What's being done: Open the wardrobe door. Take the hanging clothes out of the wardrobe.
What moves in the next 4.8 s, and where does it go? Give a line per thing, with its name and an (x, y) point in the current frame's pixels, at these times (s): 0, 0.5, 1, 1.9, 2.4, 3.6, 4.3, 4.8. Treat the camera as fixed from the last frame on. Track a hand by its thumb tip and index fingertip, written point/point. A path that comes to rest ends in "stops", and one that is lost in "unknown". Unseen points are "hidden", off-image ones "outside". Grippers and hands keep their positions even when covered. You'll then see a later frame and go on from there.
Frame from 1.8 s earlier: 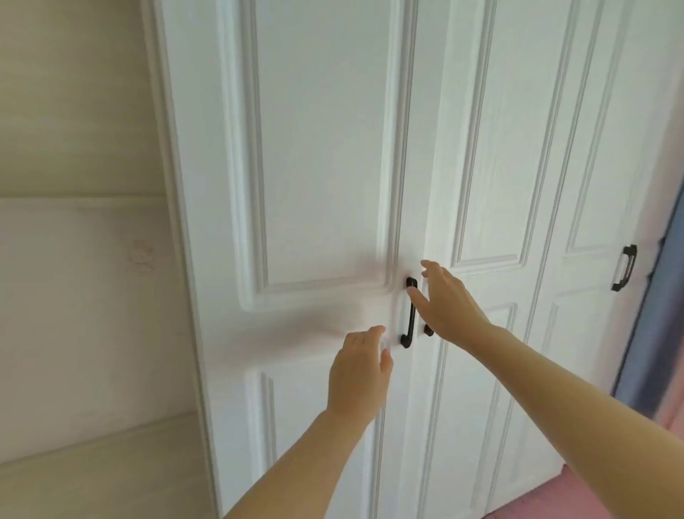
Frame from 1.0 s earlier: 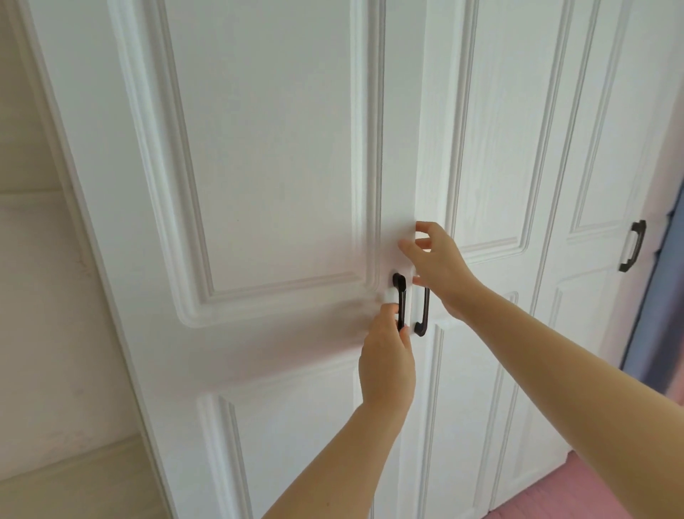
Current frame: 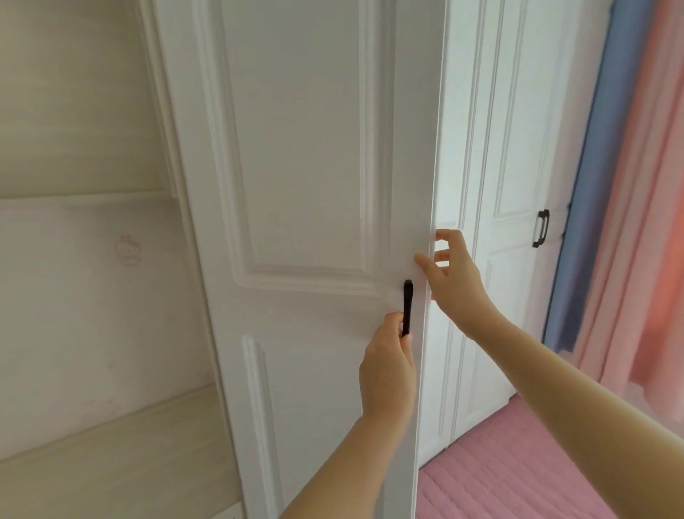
white wardrobe door with black handle: (315, 257) (292, 301) (235, 307) (198, 346) (159, 241) stops
black pants on blue and pink hangers: hidden hidden (292, 393) (292, 393) (292, 393) (292, 393) (299, 354) (299, 341)
left hand: (407, 329)/(408, 318) (359, 425)/(347, 383) (265, 498)/(219, 437) outside/(142, 489) (323, 457)/(309, 407) (291, 283)/(286, 272) (295, 264)/(293, 266) (283, 242)/(283, 246)
right hand: (420, 249)/(428, 237) (376, 315)/(387, 271) (238, 394)/(238, 295) (234, 419)/(241, 339) (379, 373)/(369, 338) (294, 270)/(292, 252) (307, 269)/(306, 260) (305, 246)/(303, 239)

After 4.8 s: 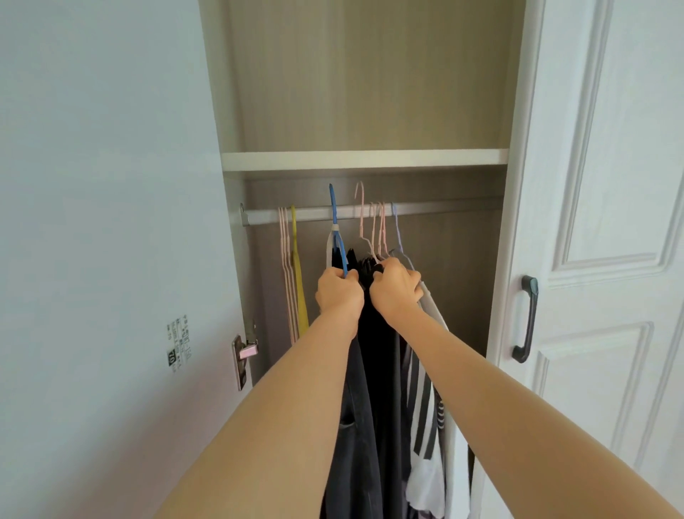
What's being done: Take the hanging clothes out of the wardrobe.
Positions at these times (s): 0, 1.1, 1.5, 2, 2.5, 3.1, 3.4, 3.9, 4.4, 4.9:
black pants on blue and pink hangers: (369, 396) outside outside outside hidden hidden hidden hidden hidden hidden
left hand: (350, 271)/(350, 275) (385, 400)/(398, 403) unknown
right hand: (382, 278)/(381, 267) (474, 411)/(464, 422) unknown

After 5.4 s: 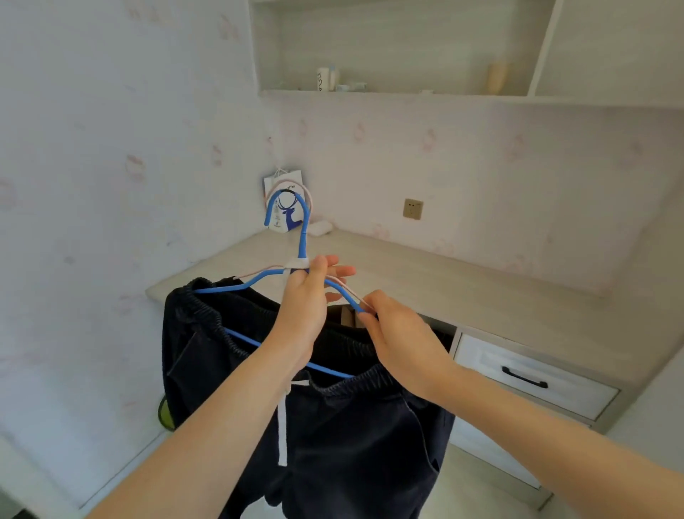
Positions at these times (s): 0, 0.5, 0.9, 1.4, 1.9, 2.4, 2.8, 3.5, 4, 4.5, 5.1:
black pants on blue and pink hangers: (321, 423) (334, 355) (321, 325) (289, 287) (277, 259) (281, 266) (286, 299) (285, 304) (286, 304) (288, 308) (285, 314)
left hand: (320, 257)/(339, 260) (325, 218)/(334, 227) (259, 219)/(262, 216) (236, 197)/(237, 201) (233, 177)/(233, 182) (245, 190)/(243, 194) (251, 227)/(248, 230) (249, 234)/(248, 238) (252, 238)/(251, 239) (256, 241)/(252, 240) (266, 254)/(263, 248)
right hand: (358, 309)/(360, 315) (358, 241)/(358, 247) (342, 225)/(343, 231) (308, 186)/(311, 192) (295, 170)/(299, 171) (293, 185)/(294, 186) (292, 219)/(294, 223) (301, 230)/(301, 232) (302, 232)/(304, 234) (302, 236)/(304, 235) (300, 246)/(303, 241)

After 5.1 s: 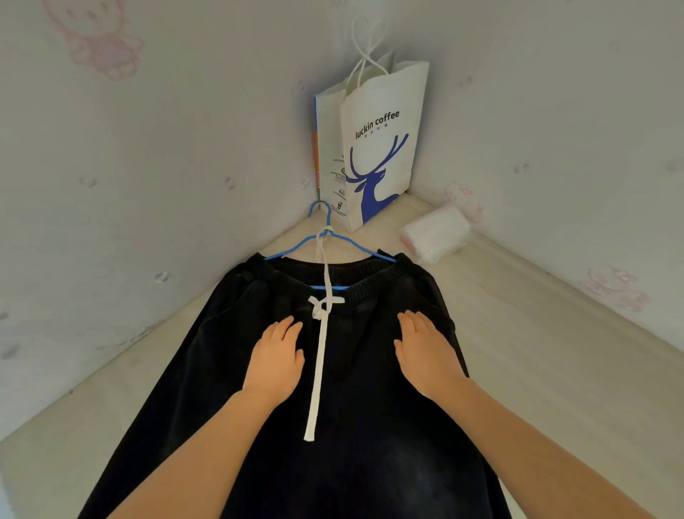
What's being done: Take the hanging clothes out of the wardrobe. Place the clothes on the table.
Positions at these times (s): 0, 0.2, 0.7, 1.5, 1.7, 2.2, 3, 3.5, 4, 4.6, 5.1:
left hand: (300, 345)/(297, 315) (300, 418)/(299, 382) outside unknown
right hand: (395, 336)/(402, 307) (395, 415)/(404, 379) outside unknown

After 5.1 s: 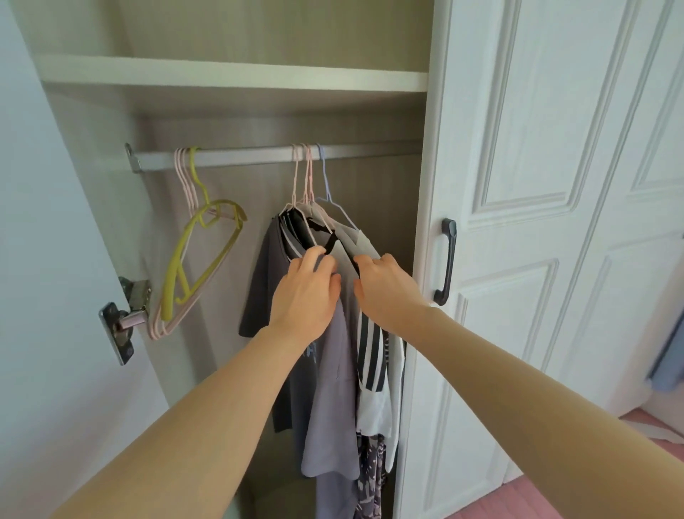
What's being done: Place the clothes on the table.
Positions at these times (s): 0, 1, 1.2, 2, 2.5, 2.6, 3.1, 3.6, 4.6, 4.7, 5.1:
gray and striped shirts on pink hangers: (326, 358) (289, 351) (287, 348) (301, 415) outside outside hidden hidden hidden hidden hidden
left hand: (335, 274)/(332, 269) (270, 234)/(279, 229) (259, 227)/(270, 224) (256, 258)/(266, 249) (266, 417)/(274, 371) (272, 501)/(279, 430) unknown
right hand: (362, 276)/(360, 267) (308, 257)/(311, 239) (306, 249)/(307, 236) (315, 277)/(309, 272) (333, 441)/(331, 433) outside unknown

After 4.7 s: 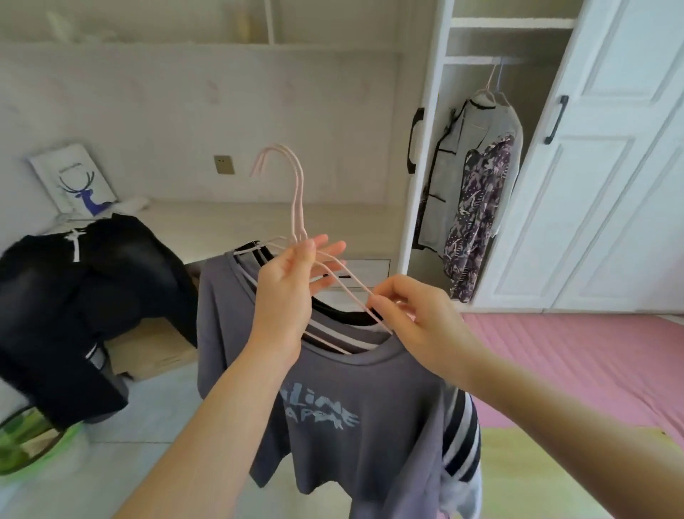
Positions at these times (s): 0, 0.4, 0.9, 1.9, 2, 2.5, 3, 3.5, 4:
gray and striped shirts on pink hangers: (342, 407) (219, 394) (138, 371) (156, 274) (150, 269) (81, 248) (31, 226) (47, 217) (71, 239)
left hand: (308, 241)/(329, 240) (197, 264)/(220, 259) (137, 274)/(158, 266) (90, 245)/(96, 243) (80, 242)/(85, 240) (5, 204)/(9, 203) outside outside (20, 213)/(22, 222)
right hand: (372, 298)/(367, 309) (240, 305)/(238, 300) (180, 291)/(180, 300) (177, 219)/(172, 218) (176, 214)/(171, 212) (127, 189)/(120, 191) (75, 159)/(69, 163) (79, 157)/(76, 161) (104, 194)/(102, 199)

